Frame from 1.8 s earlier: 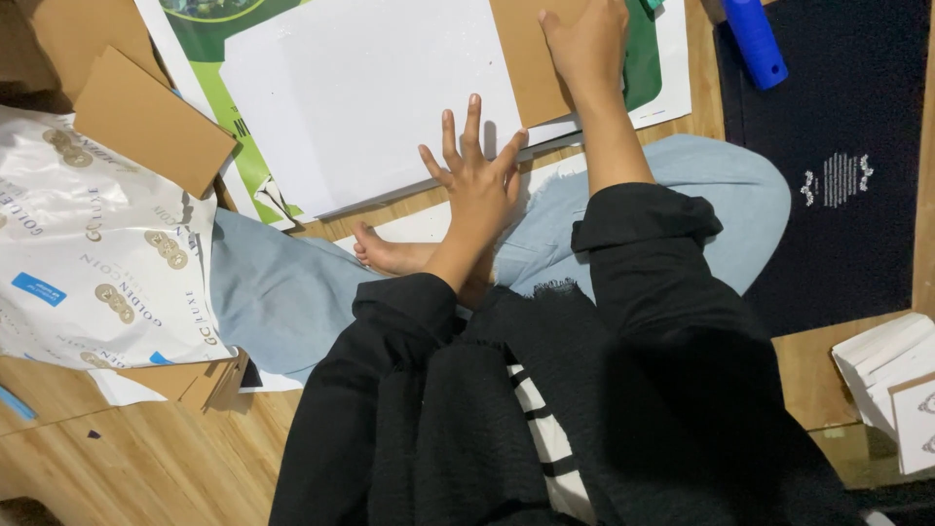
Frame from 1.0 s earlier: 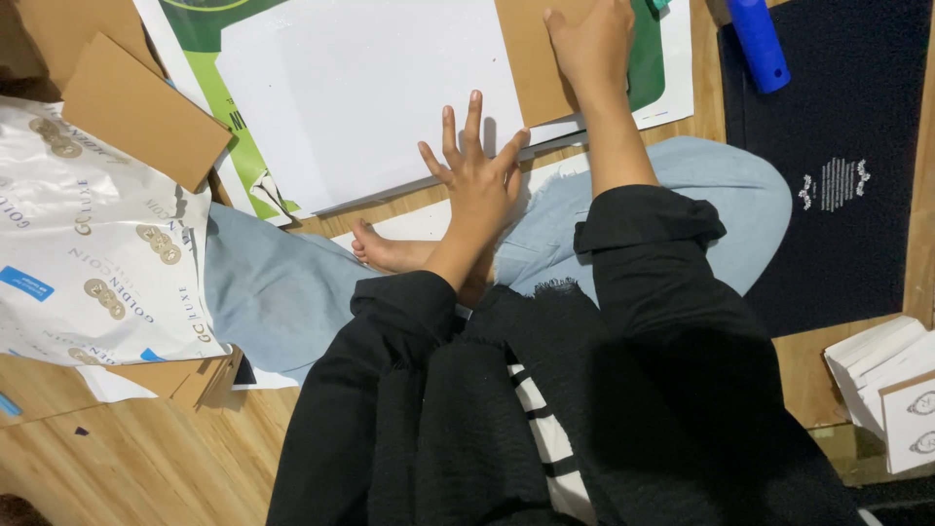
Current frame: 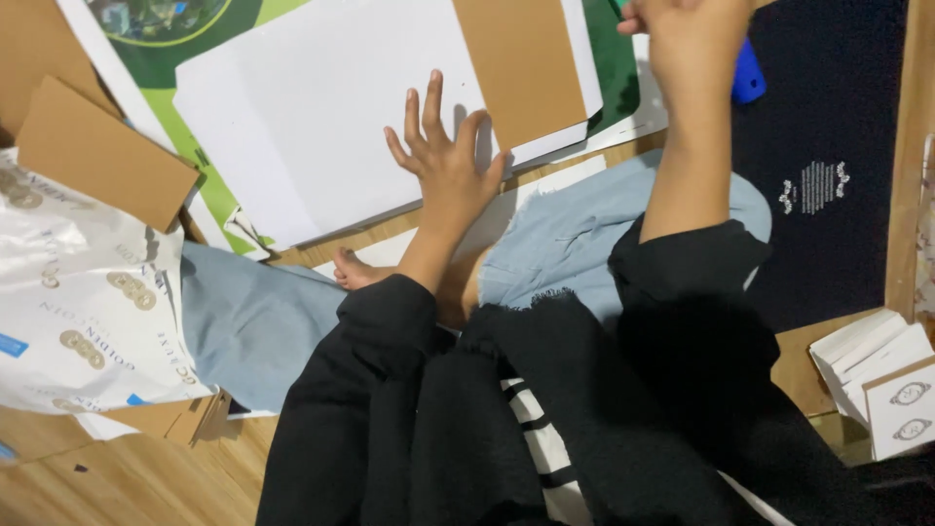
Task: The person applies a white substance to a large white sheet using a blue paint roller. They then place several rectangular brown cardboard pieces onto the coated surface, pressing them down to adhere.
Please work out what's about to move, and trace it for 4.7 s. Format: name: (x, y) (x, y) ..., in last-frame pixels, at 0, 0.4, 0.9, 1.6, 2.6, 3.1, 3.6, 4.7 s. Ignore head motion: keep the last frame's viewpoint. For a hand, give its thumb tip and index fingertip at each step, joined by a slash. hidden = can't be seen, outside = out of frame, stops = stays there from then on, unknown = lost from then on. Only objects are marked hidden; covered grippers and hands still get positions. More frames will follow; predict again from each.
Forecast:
narrow brown cardboard piece: (108, 153) (108, 153) (108, 153) (108, 153) (80, 170) (44, 176) (261, 214) (251, 176)
left hand: (506, 147)/(483, 123) (507, 148)/(494, 129) (504, 143)/(494, 129) (498, 145)/(494, 131) (176, 166)/(85, 198) (114, 198)/(77, 210) (233, 240)/(236, 206) (241, 200)/(232, 191)

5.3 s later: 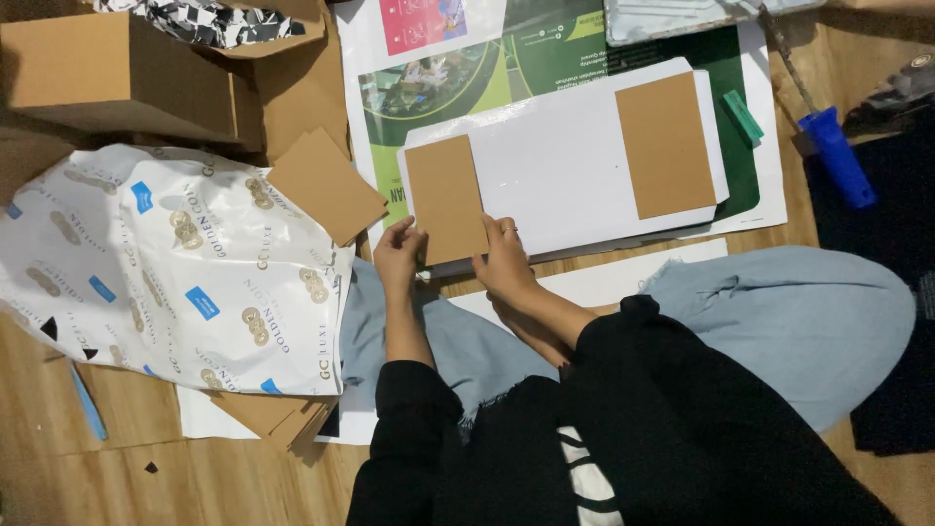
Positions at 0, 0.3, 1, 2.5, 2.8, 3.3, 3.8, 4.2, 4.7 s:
left hand: (424, 231)/(411, 220) (426, 232)/(412, 218) (429, 229)/(416, 215) (424, 229)/(415, 214) (424, 230)/(415, 214) (426, 230)/(414, 213) (420, 249)/(405, 240) (429, 249)/(415, 245) (424, 250)/(412, 242)
right hand: (479, 257)/(486, 218) (479, 254)/(484, 215) (483, 252)/(486, 214) (482, 252)/(482, 220) (484, 254)/(483, 221) (481, 250)/(478, 224) (481, 247)/(472, 235) (470, 262)/(471, 243) (458, 281)/(449, 258)

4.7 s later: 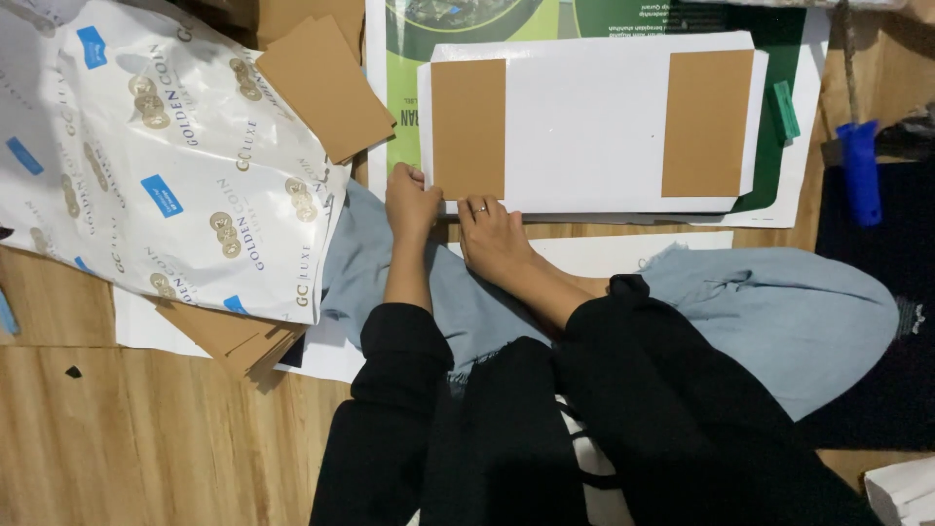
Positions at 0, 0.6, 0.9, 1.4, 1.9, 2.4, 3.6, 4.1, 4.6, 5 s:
narrow brown cardboard piece: hidden hidden hidden hidden hidden hidden (217, 326) (259, 274) (334, 182) (362, 176)
left hand: (431, 191)/(419, 179) (436, 191)/(412, 168) (467, 141)/(476, 105) (498, 104)/(496, 70) (497, 101)/(494, 63) (496, 101)/(494, 63) (211, 336)/(223, 337) unknown
right hand: (467, 231)/(462, 205) (483, 213)/(479, 204) (490, 197)/(485, 183) (494, 193)/(486, 176) (507, 205)/(490, 167) (509, 208)/(492, 171) (497, 204)/(488, 188) (501, 201)/(498, 186) (547, 214)/(521, 201) (558, 218)/(539, 208)

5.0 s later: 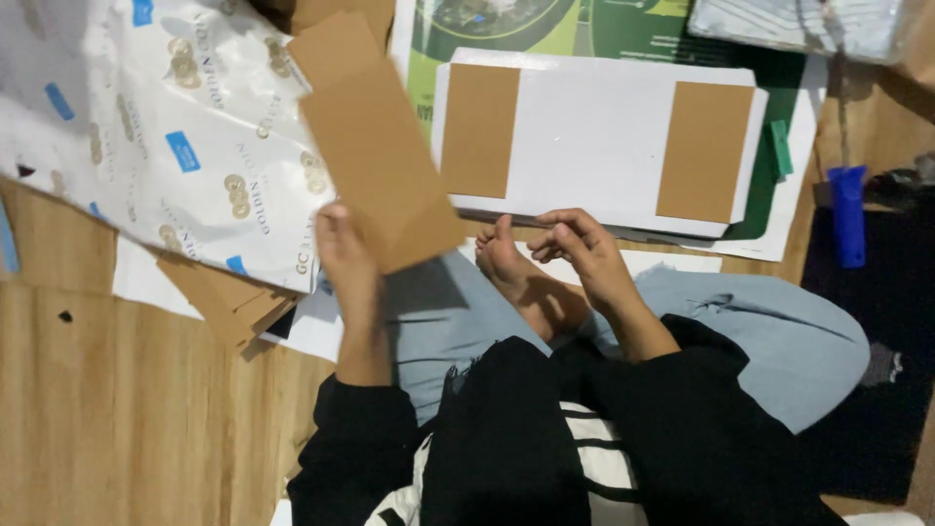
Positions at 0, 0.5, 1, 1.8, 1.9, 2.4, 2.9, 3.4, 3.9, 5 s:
narrow brown cardboard piece: (380, 165) (203, 130) stops
large square brown cardboard piece: hidden hidden (217, 311) (65, 336) (11, 334) (530, 196) (532, 193) (524, 211) (527, 212) (578, 170)
left hand: (341, 215)/(350, 217) (157, 292)/(123, 313) (230, 322)/(229, 322) (11, 386)/(1, 395) outside (444, 217)/(437, 188) (468, 222)/(472, 194) (453, 228)/(454, 209) (455, 223)/(456, 218) (215, 239)/(177, 234)
right hand: (559, 227)/(542, 216) (563, 220)/(555, 217) (560, 220)/(551, 219) (572, 217)/(561, 217) (574, 218)/(562, 218) (578, 223)/(602, 188) (602, 205)/(629, 177) (593, 204)/(606, 182) (593, 202)/(599, 187) (658, 186)/(660, 175)

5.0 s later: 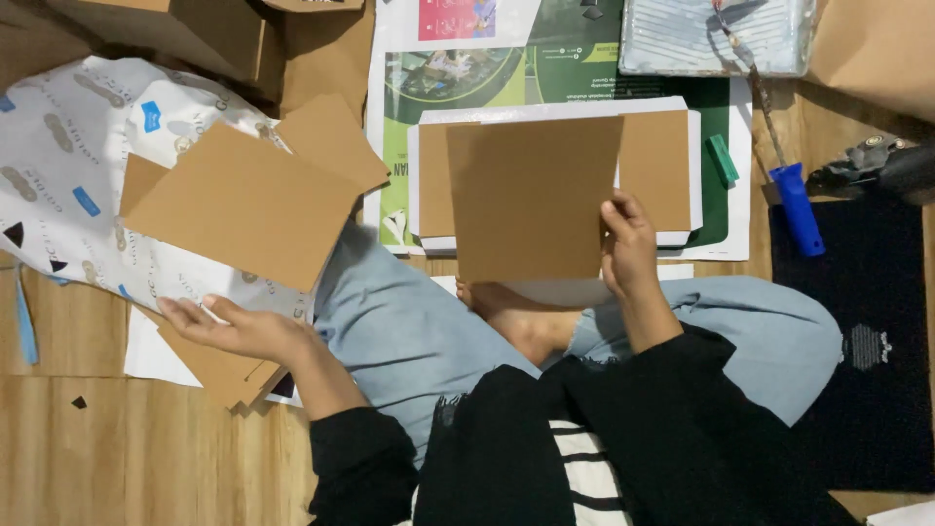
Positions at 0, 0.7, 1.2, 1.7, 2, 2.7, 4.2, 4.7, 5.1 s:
large square brown cardboard piece: (533, 200) (516, 172) (577, 157) (554, 168) (549, 170) stops
left hand: (208, 298)/(174, 298) (479, 225)/(475, 200) (461, 207)/(457, 182) (480, 208)/(476, 180) (479, 210)/(479, 188) stops
right hand: (606, 204)/(606, 195) (588, 222)/(611, 169) (617, 194)/(655, 171) (595, 199)/(630, 166) (589, 201)/(622, 168) (590, 200)/(623, 169) (588, 210)/(616, 185) (591, 210)/(617, 186) (633, 193)/(634, 180)

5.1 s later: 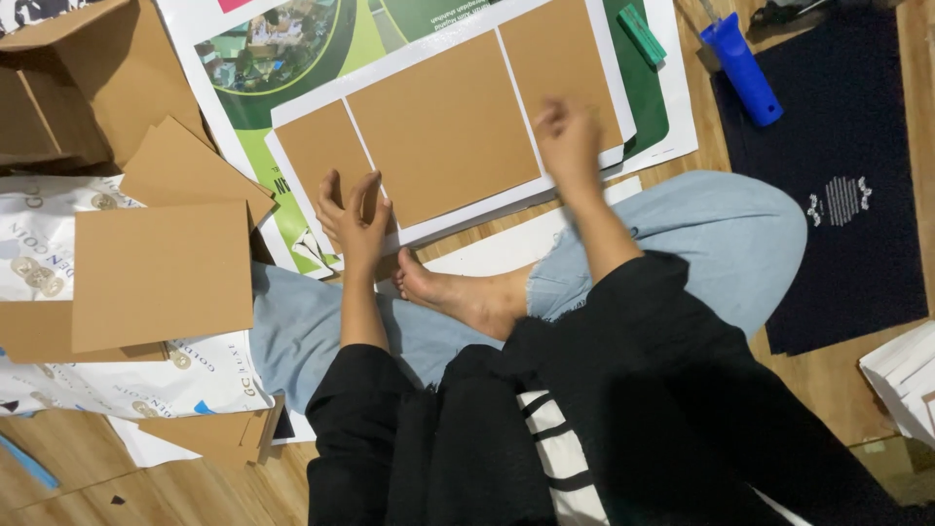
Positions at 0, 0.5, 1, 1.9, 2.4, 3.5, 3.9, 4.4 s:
left hand: (389, 200)/(377, 179) (390, 201)/(377, 179) (393, 204)/(377, 179) (388, 204)/(374, 180) (384, 204)/(372, 180) (374, 198)/(339, 175) (445, 128)/(420, 88) (451, 121)/(430, 82)
right hand: (547, 123)/(544, 107) (553, 146)/(554, 144) (542, 164)/(545, 162) (533, 170)/(534, 143) (527, 168)/(525, 134) (532, 132)/(536, 123) (483, 128)/(476, 81) (466, 126)/(464, 85)

